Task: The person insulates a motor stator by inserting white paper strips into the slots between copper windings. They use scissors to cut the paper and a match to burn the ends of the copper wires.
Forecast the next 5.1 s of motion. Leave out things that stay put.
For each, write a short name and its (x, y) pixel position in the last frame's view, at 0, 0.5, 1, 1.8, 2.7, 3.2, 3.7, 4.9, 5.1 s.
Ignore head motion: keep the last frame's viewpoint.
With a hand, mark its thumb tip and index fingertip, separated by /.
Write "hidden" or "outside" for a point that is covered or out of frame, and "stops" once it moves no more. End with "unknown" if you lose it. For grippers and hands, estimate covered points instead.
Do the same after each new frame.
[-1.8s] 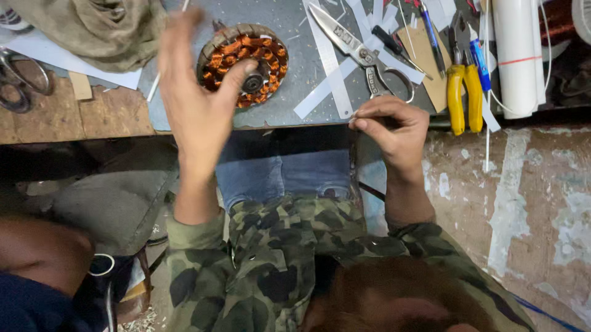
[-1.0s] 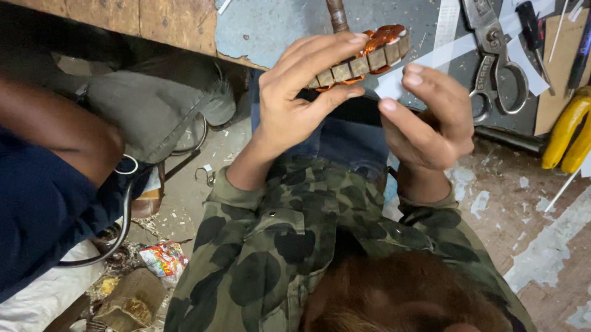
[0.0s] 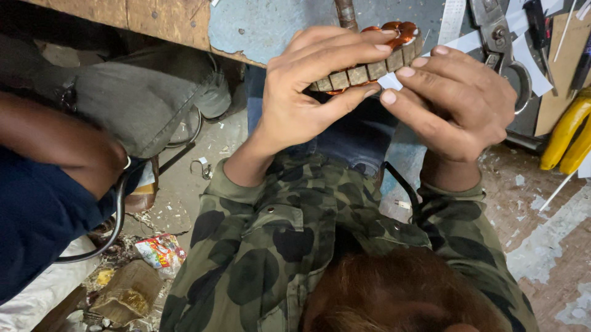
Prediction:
copper-wound motor stator: (368, 65) (371, 63) (372, 66) (353, 87) (362, 87) (370, 73) (357, 43) (363, 54) (369, 55)
black-handled screwdriver: (540, 41) (540, 41) (540, 41) (540, 41) (540, 41) (540, 41) hidden (509, 67) (487, 70)
small white paper piece: (390, 82) (392, 78) (393, 78) (371, 110) (373, 96) hidden hidden hidden hidden
left hand: (372, 88)/(379, 48) (371, 96)/(380, 42) (371, 96)/(381, 43) (369, 118)/(350, 55) (370, 121)/(368, 83) (370, 107)/(368, 60) (359, 67)/(341, 15) (375, 82)/(369, 27) (378, 86)/(375, 28)
right hand: (379, 80)/(382, 91) (381, 78)/(376, 81) (382, 81)/(386, 75) (367, 118)/(387, 67) (374, 113)/(389, 66) (386, 88)/(404, 51) (534, 61)/(555, 61) (448, 63)/(502, 52) (430, 56)/(470, 54)

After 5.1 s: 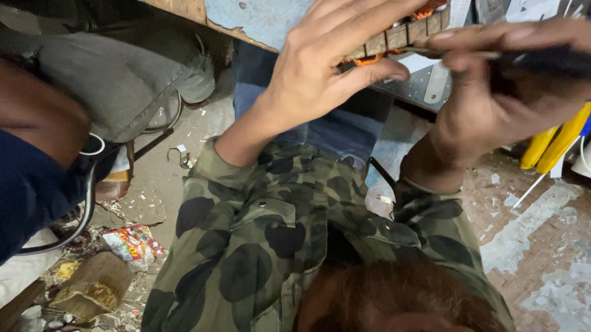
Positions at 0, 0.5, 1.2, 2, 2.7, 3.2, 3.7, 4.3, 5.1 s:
copper-wound motor stator: (392, 35) (397, 25) (396, 16) (391, 2) stops
large metal scissors: (508, 38) (508, 38) (508, 38) (508, 38) (545, 133) (372, 145) (370, 126) (375, 129) (394, 119)
black-handled screwdriver: (526, 58) (533, 78) (496, 117) hidden hidden hidden (540, 36) stops
long white paper strip: (417, 64) (417, 64) (417, 64) (417, 64) (450, 63) (425, 67) (432, 62) (435, 53) (451, 49)
left hand: (396, 71)/(406, 3) (409, 50)/(419, 0) (400, 36)/outside outside (393, 96)/(416, 91) (388, 85)/(389, 62) (371, 84)/(369, 54) (365, 86)/(364, 53) (368, 91)/(368, 56)
right hand: (464, 39)/(514, 38) (471, 50)/(527, 45) (460, 70)/(487, 83) (540, 91)/(581, 61) (508, 130)/(580, 108) (354, 196)/(373, 142) (346, 167)/(369, 113) (358, 177)/(376, 115) (366, 160)/(391, 113)

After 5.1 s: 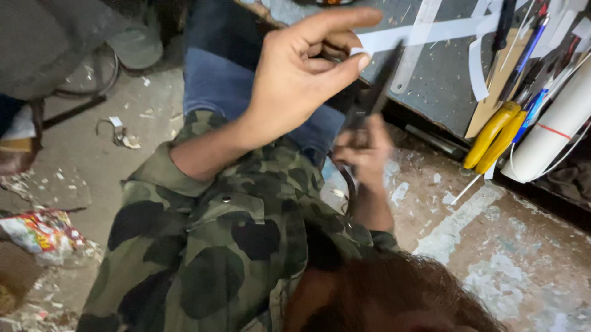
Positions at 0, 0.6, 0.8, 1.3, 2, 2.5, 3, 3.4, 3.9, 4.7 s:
copper-wound motor stator: outside outside outside outside (393, 18) (399, 26) (400, 28) (400, 32) (400, 34) (397, 40)
large metal scissors: (371, 103) (484, 40) (496, 39) stops
small white paper piece: (359, 53) (384, 106) (403, 106) (448, 88) (407, 50) (412, 57) (419, 55) (419, 59) stops
left hand: (360, 64)/(366, 24) (372, 103)/(384, 93) (394, 109)/(405, 100) outside (378, 66)/outside (387, 64)/(419, 9) (392, 62)/(423, 12) (388, 65)/(419, 12) (389, 68)/(420, 16) (388, 76)/(419, 24)
right hand: (337, 145)/(364, 100) (435, 103)/(470, 67) (393, 116)/(413, 106) (447, 91)/(470, 88) (398, 59)/(409, 61) (404, 65)/(411, 71) (403, 65)/(411, 63) (408, 69)/(414, 62) (410, 80)/(415, 69) (405, 76)/(414, 67)

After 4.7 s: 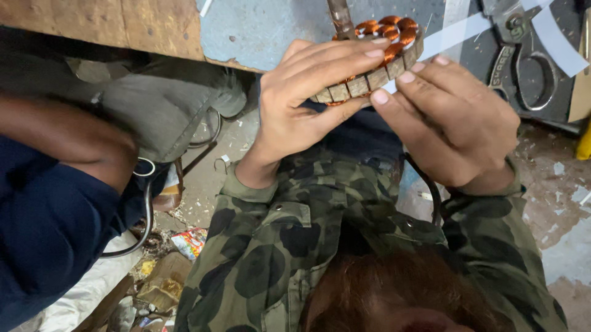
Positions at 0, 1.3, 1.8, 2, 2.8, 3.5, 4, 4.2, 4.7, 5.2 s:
copper-wound motor stator: (369, 68) (354, 78) (334, 60) (347, 50) (358, 40) (343, 42) (346, 40) (348, 41) (349, 21) outside
black-handled screwdriver: hidden hidden hidden hidden (586, 74) (503, 69) (573, 4) outside (477, 112) hidden
small white paper piece: (389, 87) hidden (355, 83) (374, 63) hidden hidden hidden hidden hidden hidden
left hand: (371, 101)/(375, 54) (371, 120)/(334, 81) (332, 82)/(299, 36) (348, 62)/(327, 28) (373, 71)/(361, 10) (370, 60)/(360, 17) (370, 55)/(360, 15) (369, 58)/(359, 18) (368, 33)/outside outside
right hand: (384, 98)/(378, 94) (367, 99)/(384, 69) (540, 0)/(545, 20) (577, 28)/outside (520, 61)/(581, 38) (415, 46)/(469, 45) (507, 11)/outside (470, 18)/outside (432, 45)/(451, 54) (577, 17)/outside

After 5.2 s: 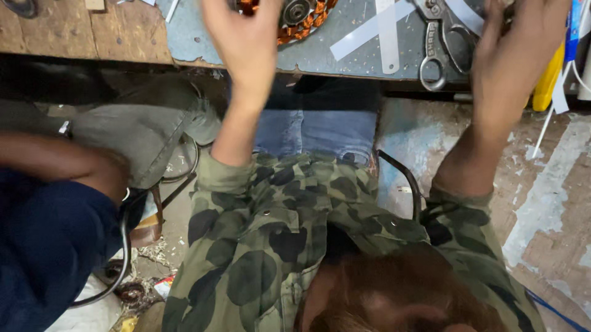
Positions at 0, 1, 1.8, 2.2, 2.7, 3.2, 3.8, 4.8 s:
copper-wound motor stator: (291, 13) (266, 32) (266, 32) (266, 32) (266, 32) (266, 32) (266, 32) (303, 56)
large metal scissors: (431, 11) (423, 117) (347, 112) (348, 111) (346, 109) (359, 96) (412, 38) (422, 21)
long white paper strip: (374, 28) (367, 51) (391, 52) (365, 41) (361, 41) (371, 31) stops
small white paper piece: hidden hidden hidden hidden hidden (323, 77) (341, 102) (336, 70)
left hand: outside (337, 79)/(332, 64) (326, 80)/(318, 65) (321, 78)/(318, 62) (324, 78)/(314, 51) (327, 87)/(318, 58) (330, 105)/(339, 85) (308, 90)/(292, 42)
right hand: (485, 24)/(500, 5) (388, 153)/(414, 128) (341, 163)/(354, 102) (338, 158)/(354, 107) (345, 167)/(353, 103) (342, 149)/(369, 100) (407, 89)/(415, 63) (337, 84)/(341, 83)

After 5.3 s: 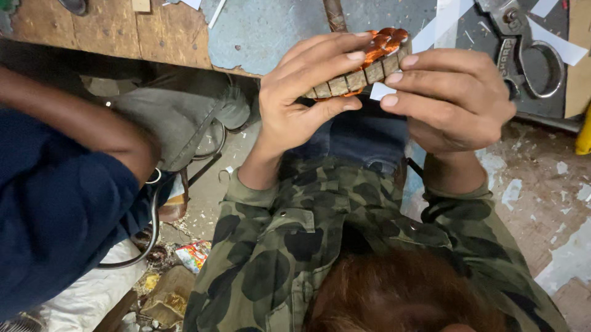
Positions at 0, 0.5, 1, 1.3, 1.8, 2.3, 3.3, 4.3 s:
copper-wound motor stator: (360, 68) (363, 68) (366, 69) (367, 69) (366, 66) (353, 87) (360, 51) (354, 44)
small white paper piece: (381, 91) (380, 87) (384, 88) (387, 88) (387, 83) (369, 111) hidden hidden
left hand: (361, 107)/(356, 55) (367, 96)/(367, 57) (370, 99)/(370, 52) (371, 104)/(370, 55) (369, 103)/(370, 55) (373, 118)/(359, 81) (362, 72)/(351, 29) (357, 74)/(343, 18)
right hand: (389, 95)/(387, 94) (376, 103)/(372, 98) (381, 98)/(373, 90) (383, 96)/(375, 93) (379, 91)/(374, 83) (368, 119)/(377, 67) outside (449, 54)/(513, 13)

